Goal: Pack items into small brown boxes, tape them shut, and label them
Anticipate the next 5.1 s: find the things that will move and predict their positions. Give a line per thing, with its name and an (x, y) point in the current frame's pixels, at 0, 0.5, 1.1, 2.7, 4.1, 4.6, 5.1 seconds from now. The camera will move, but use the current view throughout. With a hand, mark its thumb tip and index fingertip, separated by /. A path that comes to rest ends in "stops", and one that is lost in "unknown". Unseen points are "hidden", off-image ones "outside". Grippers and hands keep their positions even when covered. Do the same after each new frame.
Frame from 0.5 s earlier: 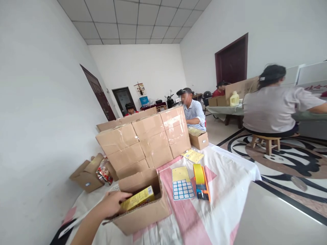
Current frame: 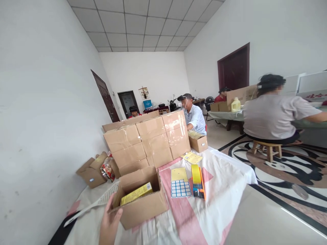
small brown cardboard box: (141, 199) (142, 214) (140, 217) (136, 226) (138, 218) stops
orange and blue tape dispenser with yellow tape: (198, 181) (198, 181) (198, 181) (185, 195) (229, 212) (200, 177) (199, 176)
left hand: (120, 205)/(113, 195) (117, 224)/(119, 225) (118, 222)/(112, 215) (163, 218)/(161, 201) unknown

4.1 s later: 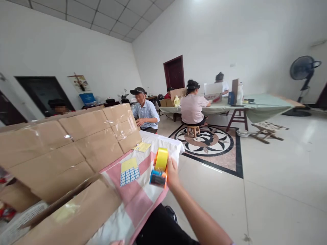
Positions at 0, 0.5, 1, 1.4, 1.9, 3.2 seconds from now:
small brown cardboard box: (72, 214) (72, 214) (72, 214) (81, 211) (89, 205) (88, 204)
orange and blue tape dispenser with yellow tape: (160, 167) (145, 156) stops
right hand: (166, 154)/(159, 161) (145, 147)/(144, 153) (104, 234)/(103, 240) (93, 196)/(95, 197) (74, 186)/(74, 188) (87, 185)/(86, 187)

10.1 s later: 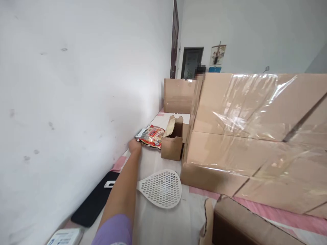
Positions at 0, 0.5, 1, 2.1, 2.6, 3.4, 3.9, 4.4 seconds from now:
small brown cardboard box: (250, 228) (250, 228) hidden outside outside outside hidden outside
green and white carton: (140, 135) (125, 157) (128, 169) hidden hidden hidden hidden hidden
left hand: (141, 140)/(138, 141) (129, 145)/(126, 144) (135, 154)/(129, 147) unknown

